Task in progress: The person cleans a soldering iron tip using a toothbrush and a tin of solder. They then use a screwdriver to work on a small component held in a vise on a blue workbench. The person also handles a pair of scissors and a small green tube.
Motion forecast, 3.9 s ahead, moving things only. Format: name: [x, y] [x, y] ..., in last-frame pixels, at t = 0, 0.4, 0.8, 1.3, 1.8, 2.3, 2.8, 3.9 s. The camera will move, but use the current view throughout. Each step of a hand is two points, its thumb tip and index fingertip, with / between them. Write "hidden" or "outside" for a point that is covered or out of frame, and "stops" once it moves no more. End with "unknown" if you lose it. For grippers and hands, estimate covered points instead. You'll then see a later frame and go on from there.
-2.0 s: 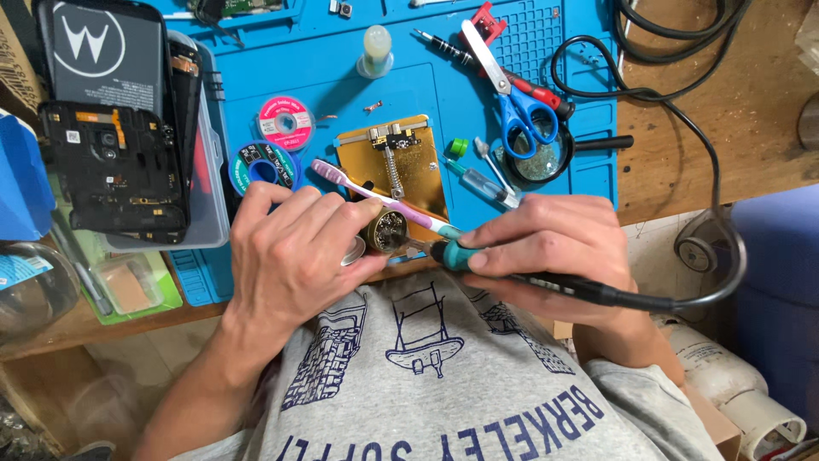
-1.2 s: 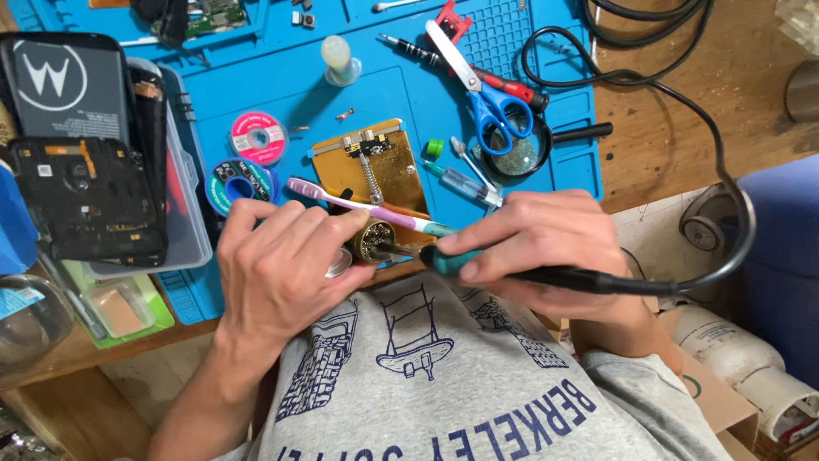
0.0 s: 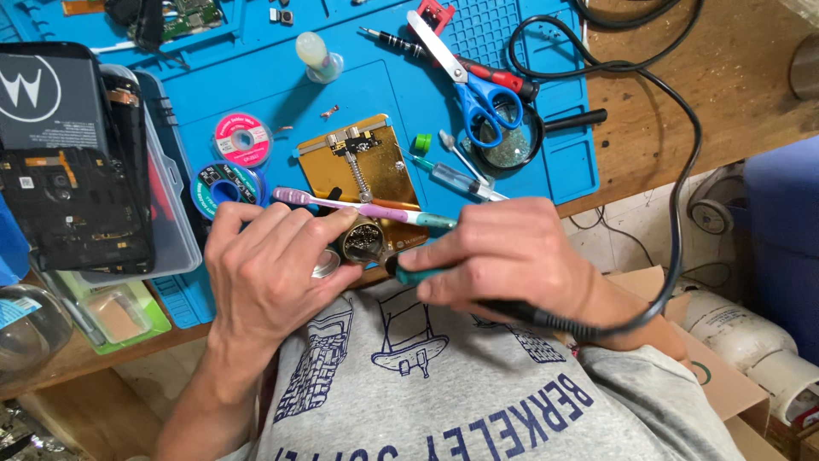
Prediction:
soldering iron with teal grip: [463, 292] [475, 289] [470, 286] [464, 293] [467, 289] [475, 278] [589, 235] [807, 250]
small round gold tin: [362, 241] [366, 239] [365, 239] [363, 239] [364, 239] [364, 239] [357, 243] [389, 255]
tin lid with blue label: [325, 264] [328, 264] [328, 263] [327, 263] [327, 263] [329, 263] [315, 267] [346, 275]
left hand: [375, 239]/[352, 217] [374, 240]/[353, 218] [381, 248]/[350, 216] [381, 248]/[348, 216] [378, 242]/[349, 216] [375, 238]/[350, 216] [383, 264]/[347, 210] [419, 275]/[376, 220]
right hand: [428, 296]/[426, 289] [464, 297]/[444, 298] [438, 291]/[440, 288] [420, 296]/[438, 277] [425, 291]/[435, 279] [454, 283]/[430, 285] [569, 260]/[592, 235] outside/[759, 239]

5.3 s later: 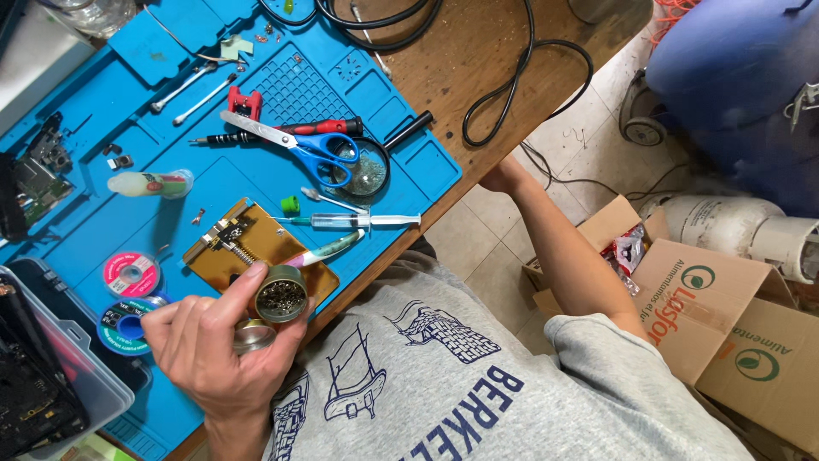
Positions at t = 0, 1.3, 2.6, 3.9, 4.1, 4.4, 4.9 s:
small round gold tin: [282, 296] [259, 362] [193, 348] [214, 343] [221, 345] [242, 337] [396, 132]
tin lid with blue label: [252, 337] hidden hidden [189, 356] [194, 358] [215, 348] [378, 132]
left hand: [301, 292]/[253, 272] [314, 359]/[267, 300] [203, 392]/[151, 291] [244, 366]/[206, 311] [250, 368]/[216, 310] [265, 357]/[236, 302] [268, 336]/[228, 298]
right hand: [472, 141]/[455, 144] [347, 312]/[301, 283] [249, 343]/[246, 278] [263, 345]/[240, 302] [268, 350]/[244, 305] [275, 357]/[259, 294] [392, 159]/[396, 125]

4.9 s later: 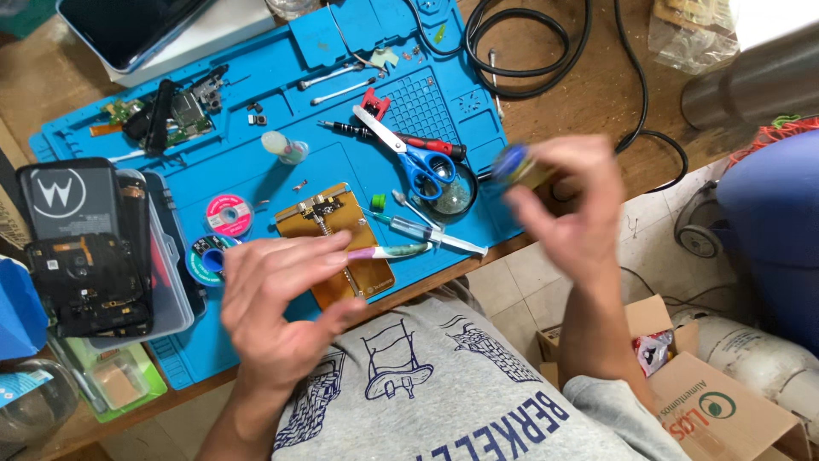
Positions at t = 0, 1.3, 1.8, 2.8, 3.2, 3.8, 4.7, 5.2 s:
small round gold tin: [527, 168] [551, 121] stops
tin lid with blue label: [511, 163] [561, 117] stops
small green cap: [377, 202] [377, 202] [377, 202] [377, 202] [377, 202] [330, 184] [260, 137] [265, 137]
left hand: [368, 306]/[342, 261] [190, 345]/[168, 342] [197, 339]/[171, 342] [241, 406]/[239, 363] [271, 323]/[260, 336] [269, 323]/[259, 334] [264, 331]/[249, 341] [261, 334]/[247, 342]
right hand: [506, 189]/[523, 161] [319, 438]/[407, 434] [382, 451]/[443, 424] [290, 187]/[287, 129] [381, 207]/[385, 175] [337, 208]/[350, 169] [265, 148]/[253, 126] [270, 143]/[256, 131]

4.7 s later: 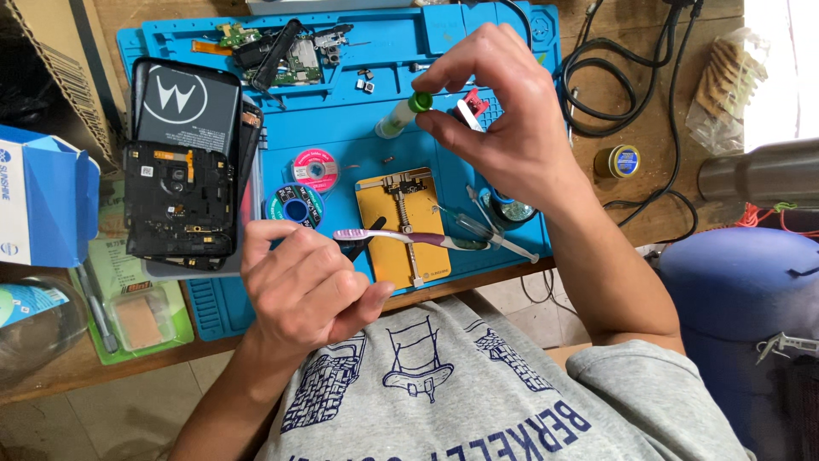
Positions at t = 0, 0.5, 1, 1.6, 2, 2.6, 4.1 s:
blue-handled scissors: [470, 118] [470, 118] [470, 118] [470, 118] [470, 118] [470, 118] [468, 247]
small green cap: [421, 101] [415, 103] [414, 101] [477, 45] [470, 28] [478, 70] [478, 70]
translucent green flux tube: [398, 119] [398, 119] [398, 119] [409, 37] [415, 29] [430, 59] [430, 59]
left hand: [390, 284]/[351, 294] [390, 286]/[350, 295] [392, 285]/[352, 295] [394, 284]/[352, 296] [396, 282]/[354, 294] [395, 280]/[355, 288] [454, 260]/[445, 204]
right hand: [412, 114]/[424, 89] [413, 110]/[416, 95] [415, 137]/[425, 63] [431, 62]/[436, 29] [434, 42]/[443, 16] [514, 78]/[518, 100] [466, 255]/[470, 234]

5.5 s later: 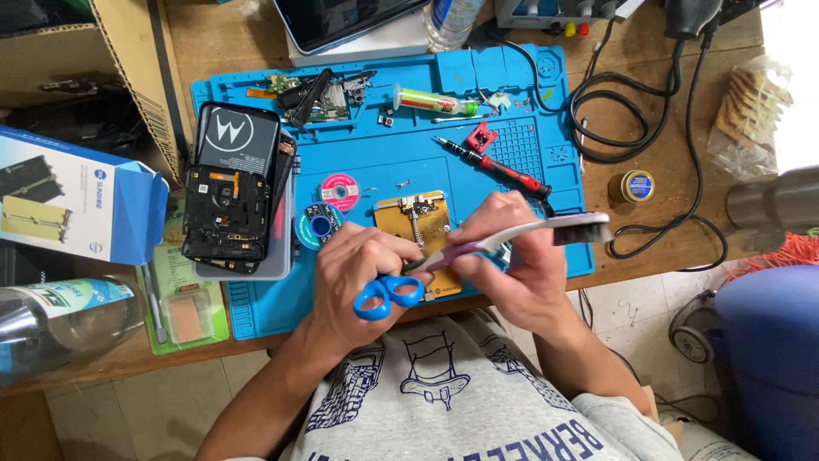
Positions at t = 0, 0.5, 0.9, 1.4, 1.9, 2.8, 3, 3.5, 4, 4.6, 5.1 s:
pink and white toothbrush: [505, 236] [510, 233] [509, 244] [451, 248] [504, 210] outside outside outside outside outside [274, 14]
blue-handled scissors: [388, 288] [376, 276] [363, 260] [415, 284] [419, 205] outside outside outside [198, 44] stops
left hand: [432, 270]/[392, 285] [423, 271]/[389, 276] [397, 263]/[386, 274] [431, 265]/[437, 239] [394, 253]/[373, 213] [378, 273]/[369, 221] [370, 271]/[373, 229] [389, 274]/[394, 242] [403, 275]/[410, 245] [415, 280]/[423, 258] [422, 282]/[428, 268]
right hand: [456, 258]/[457, 237] [596, 243]/[584, 202] [563, 237]/[523, 236] [426, 268]/[447, 262] [447, 228]/[451, 238] outside outside outside outside outside [261, 18]/[296, 17]

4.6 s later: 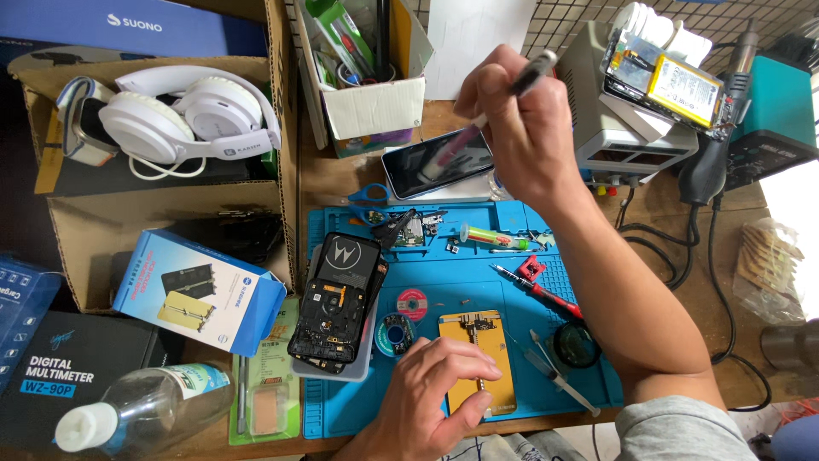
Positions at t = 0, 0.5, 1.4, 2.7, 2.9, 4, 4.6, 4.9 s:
pink and white toothbrush: [484, 118] [399, 181] [372, 179] [435, 278] [444, 282] [293, 34] stops
blue-handled scissors: [354, 201] [354, 201] [356, 188] [413, 286] [381, 304] [404, 322] [383, 329] [378, 333]
left hand: [489, 393]/[494, 372] [495, 395]/[500, 382] [501, 400]/[505, 388] [403, 323]/[400, 256] [385, 318]/[400, 291] [421, 329]/[439, 302] [392, 332]/[402, 285] [391, 339]/[383, 286]
right hand: [492, 79]/[463, 108] [392, 183]/[412, 182] [367, 194]/[379, 180] [398, 298]/[436, 278] [419, 315]/[415, 286] [369, 97]/[353, 43] [402, 334]/[416, 299] [389, 304]/[412, 316]

